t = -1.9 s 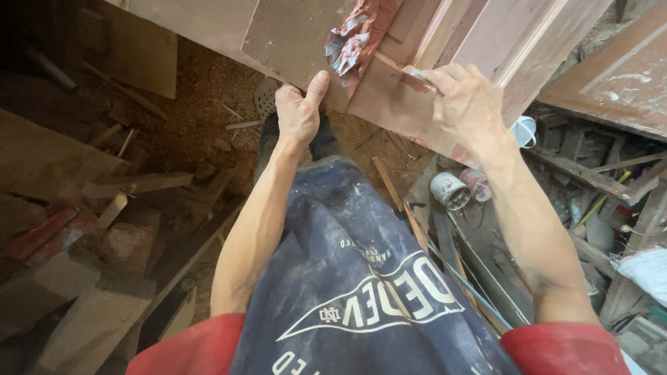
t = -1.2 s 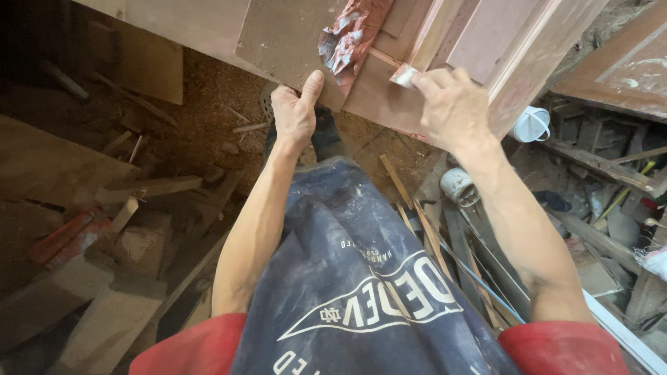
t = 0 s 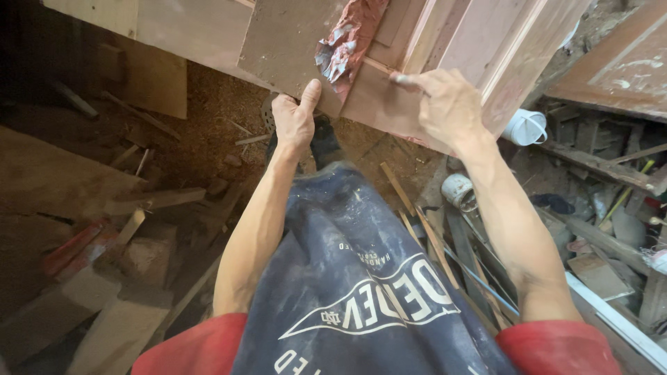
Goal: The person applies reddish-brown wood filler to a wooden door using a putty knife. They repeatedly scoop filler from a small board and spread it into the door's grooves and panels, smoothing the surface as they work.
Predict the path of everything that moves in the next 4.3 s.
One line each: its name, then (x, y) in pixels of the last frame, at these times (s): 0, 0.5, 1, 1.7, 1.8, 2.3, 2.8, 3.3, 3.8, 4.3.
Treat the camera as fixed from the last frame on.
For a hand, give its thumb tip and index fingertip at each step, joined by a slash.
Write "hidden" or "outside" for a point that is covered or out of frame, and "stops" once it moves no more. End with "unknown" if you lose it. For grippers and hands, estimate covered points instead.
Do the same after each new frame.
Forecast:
small wooden board with filler: (311, 44) (303, 37) (293, 14) (306, 42) (307, 45) (310, 50) (311, 49) (304, 53) (304, 55) (314, 28)
metal putty knife: (402, 79) (449, 136) (442, 145) (411, 100) (409, 97) (402, 98) (404, 110) (400, 100) (411, 91) (371, 80)
left hand: (316, 83)/(317, 88) (309, 85)/(314, 90) (301, 77)/(305, 81) (313, 87)/(313, 91) (313, 88)/(313, 95) (315, 89)/(317, 95) (317, 90)/(316, 95) (314, 89)/(316, 97) (314, 87)/(317, 94) (313, 84)/(312, 90)
right hand: (434, 91)/(405, 83) (445, 150)/(442, 146) (435, 159)/(445, 145) (406, 117)/(406, 110) (401, 116)/(410, 98) (395, 117)/(404, 94) (393, 122)/(402, 107) (391, 116)/(400, 98) (418, 117)/(413, 100) (378, 108)/(377, 85)

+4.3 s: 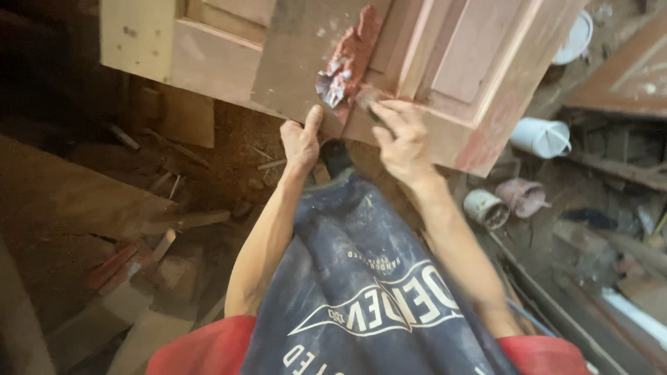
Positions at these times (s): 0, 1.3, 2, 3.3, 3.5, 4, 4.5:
small wooden board with filler: (318, 57) (308, 60) (302, 52) (304, 58) (305, 53) (323, 55) (306, 65)
metal putty knife: (369, 102) (401, 120) (397, 115) (397, 120) (397, 130) (346, 128) (435, 117)
left hand: (318, 107)/(318, 113) (307, 106)/(314, 112) (303, 105)/(307, 109) (307, 110)/(311, 113) (307, 110)/(311, 111) (321, 113)/(327, 115) (305, 112)/(312, 114)
right hand: (377, 127)/(374, 106) (399, 136)/(405, 122) (389, 132)/(397, 120) (393, 136)/(397, 123) (394, 144)/(395, 131) (354, 148)/(354, 129) (432, 126)/(434, 103)

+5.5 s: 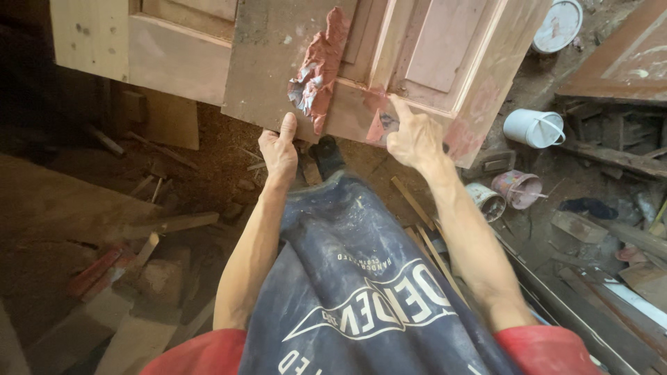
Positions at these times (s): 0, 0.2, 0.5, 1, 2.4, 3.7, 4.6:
small wooden board with filler: (287, 60) (290, 59) (295, 59) (287, 52) (288, 17) (222, 21) outside
metal putty knife: (384, 126) (375, 139) (383, 136) (373, 115) (372, 107) (387, 161) (214, 57)
left hand: (290, 115)/(296, 117) (293, 116)/(296, 117) (295, 116)/(299, 119) (293, 115)/(298, 119) (293, 107)/(296, 109) (242, 132)/(241, 127) (158, 80)/(167, 77)
right hand: (401, 137)/(398, 96) (387, 145)/(376, 107) (391, 142)/(389, 118) (367, 132)/(378, 109) (362, 117)/(371, 92) (382, 150)/(379, 131) (232, 86)/(223, 60)

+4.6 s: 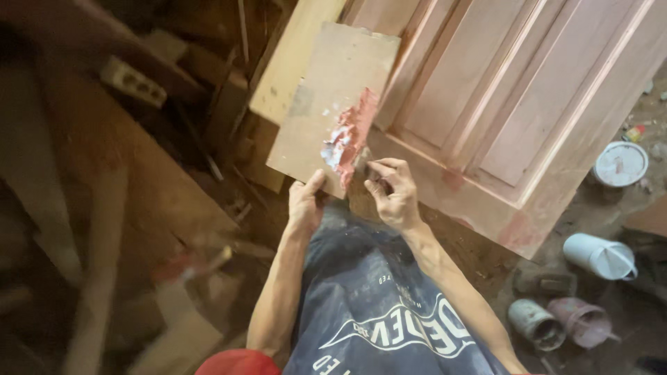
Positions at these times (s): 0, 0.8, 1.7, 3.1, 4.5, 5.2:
small wooden board with filler: (333, 106) (284, 83) (289, 67) (302, 86) (276, 81) (275, 86)
metal putty knife: (366, 165) (324, 121) (331, 96) (346, 115) (357, 147) (351, 152)
left hand: (320, 172)/(324, 171) (259, 131)/(264, 129) (263, 108)/(269, 108) (267, 115)/(271, 114) (259, 113)/(260, 117) (257, 115)/(257, 116)
right hand: (370, 183)/(372, 167) (333, 137)/(324, 119) (333, 109)/(332, 95) (353, 130)/(343, 114) (343, 163)/(353, 148) (338, 168)/(347, 151)

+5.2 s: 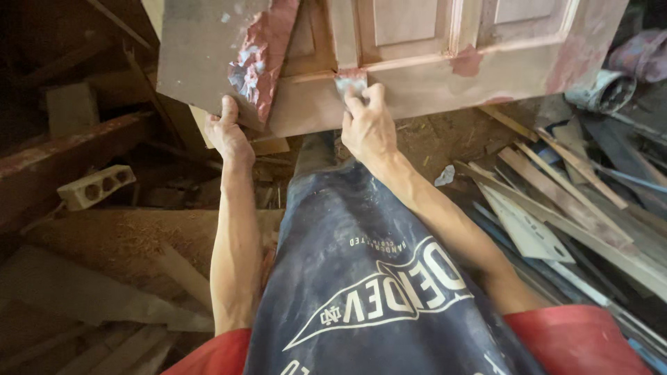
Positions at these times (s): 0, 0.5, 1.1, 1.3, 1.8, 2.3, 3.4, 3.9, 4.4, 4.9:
small wooden board with filler: (224, 50) (229, 62) (232, 82) (234, 81) (233, 81) (223, 81) (228, 89) (231, 80) (229, 77) (227, 71)
metal putty knife: (352, 87) (350, 86) (328, 100) (335, 100) (336, 105) (338, 109) (351, 111) (354, 119) (350, 118) (355, 108)
left hand: (226, 97)/(227, 96) (229, 97)/(224, 88) (226, 106)/(228, 102) (225, 106)/(226, 101) (224, 106)/(224, 102) (221, 105)/(217, 98) (224, 110)/(224, 111) (226, 108)/(224, 104) stops
right hand: (346, 113)/(347, 89) (345, 113)/(345, 89) (354, 125)/(330, 111) (353, 115)/(332, 105) (346, 129)/(330, 107) (345, 129)/(334, 113) (371, 122)/(357, 114) (370, 120)/(364, 80) (368, 122)/(359, 83) (373, 116)/(364, 76)

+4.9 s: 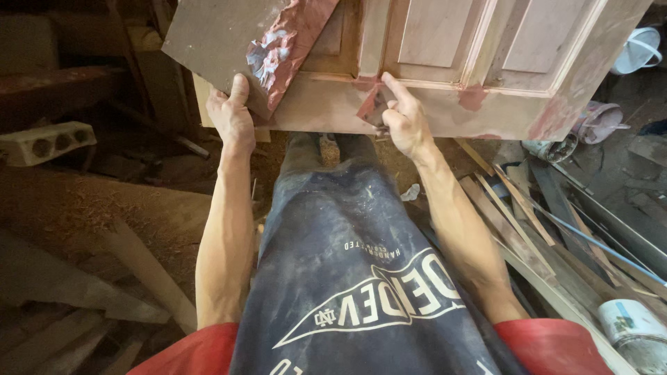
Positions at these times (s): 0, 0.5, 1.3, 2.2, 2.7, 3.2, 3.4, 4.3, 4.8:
small wooden board with filler: (250, 44) (251, 50) (274, 62) (272, 61) (272, 34) (264, 47) (263, 67) (285, 76) (293, 70)
metal putty knife: (375, 107) (369, 122) (361, 127) (403, 106) (419, 116) (436, 156) (440, 150) (405, 141) (373, 84)
left hand: (241, 76)/(239, 75) (240, 79)/(238, 77) (244, 80)/(239, 79) (248, 81)/(242, 73) (277, 86)/(274, 83) (272, 92)/(272, 92) (272, 92)/(269, 95) (288, 95)/(282, 95) (262, 79)/(256, 81)
right hand: (392, 119)/(389, 77) (385, 124)/(370, 80) (374, 120)/(349, 88) (407, 121)/(403, 104) (408, 128)/(428, 111) (430, 165)/(443, 152) (437, 161)/(436, 162) (404, 153)/(402, 152) (386, 92)/(377, 80)

